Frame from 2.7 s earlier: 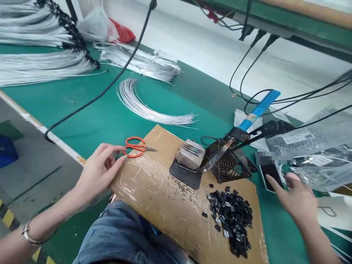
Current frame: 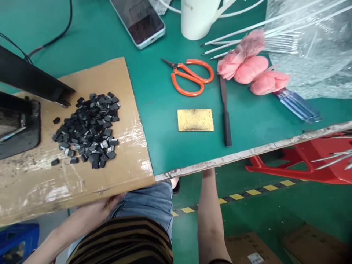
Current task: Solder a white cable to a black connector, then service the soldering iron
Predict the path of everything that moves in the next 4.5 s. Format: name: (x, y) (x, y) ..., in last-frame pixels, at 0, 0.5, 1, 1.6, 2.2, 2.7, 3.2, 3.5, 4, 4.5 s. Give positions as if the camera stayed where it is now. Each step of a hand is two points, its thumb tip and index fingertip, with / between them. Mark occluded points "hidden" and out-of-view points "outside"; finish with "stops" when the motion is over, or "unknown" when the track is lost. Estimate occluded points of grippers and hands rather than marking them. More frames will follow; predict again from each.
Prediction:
long thin solder wire: hidden (183, 238) (186, 211) outside outside outside outside outside (18, 141) (37, 137)
left hand: (119, 196)/(123, 194) (175, 246)/(172, 238) unknown

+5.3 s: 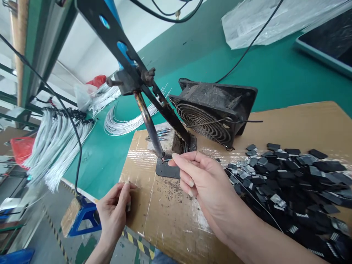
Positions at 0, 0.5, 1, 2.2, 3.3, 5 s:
long thin solder wire: (242, 186) (243, 187) (244, 187) (245, 188) (246, 188) (251, 255)
short piece of solder wire: (136, 188) hidden hidden hidden hidden (124, 185)
left hand: (130, 186)/(134, 191) (131, 185)/(133, 194) (132, 185)/(134, 192) (132, 185)/(133, 192) (132, 184)/(133, 192) (122, 193)/(125, 197)
right hand: (170, 151)/(178, 162) (168, 151)/(177, 162) (167, 151)/(176, 162) (168, 151)/(177, 163) (168, 151)/(178, 163) (281, 258)/(235, 251)

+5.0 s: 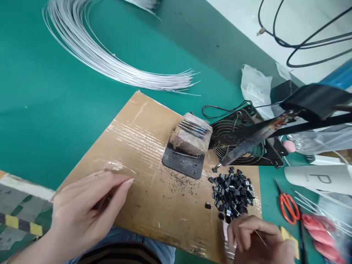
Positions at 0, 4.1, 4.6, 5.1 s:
long thin solder wire: (260, 237) hidden hidden (327, 212)
left hand: (126, 182)/(133, 188) (134, 190)/(129, 204) (121, 197)/(129, 192) (103, 202)/(115, 184)

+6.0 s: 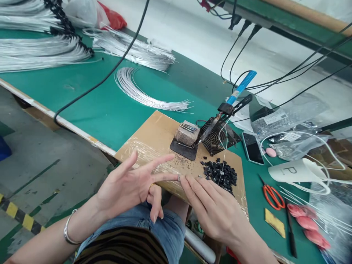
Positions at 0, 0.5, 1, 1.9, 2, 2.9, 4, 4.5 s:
smartphone: (253, 148) (253, 148) (253, 148) (253, 148) (253, 148) (253, 148) (253, 148) (262, 171)
small white tape wrap: hidden (186, 189) (181, 193) (184, 196) (185, 194) (252, 99) hidden hidden
left hand: (153, 148)/(180, 156) (176, 192)/(182, 168) (183, 206)/(187, 166) (180, 206)/(183, 176) (180, 203)/(185, 186) (243, 91)/(237, 74) unknown
right hand: (198, 201)/(183, 182) (190, 183)/(186, 191) (173, 200)/(172, 213) (182, 191)/(183, 194) (184, 188)/(184, 197) (259, 101)/(253, 105) unknown

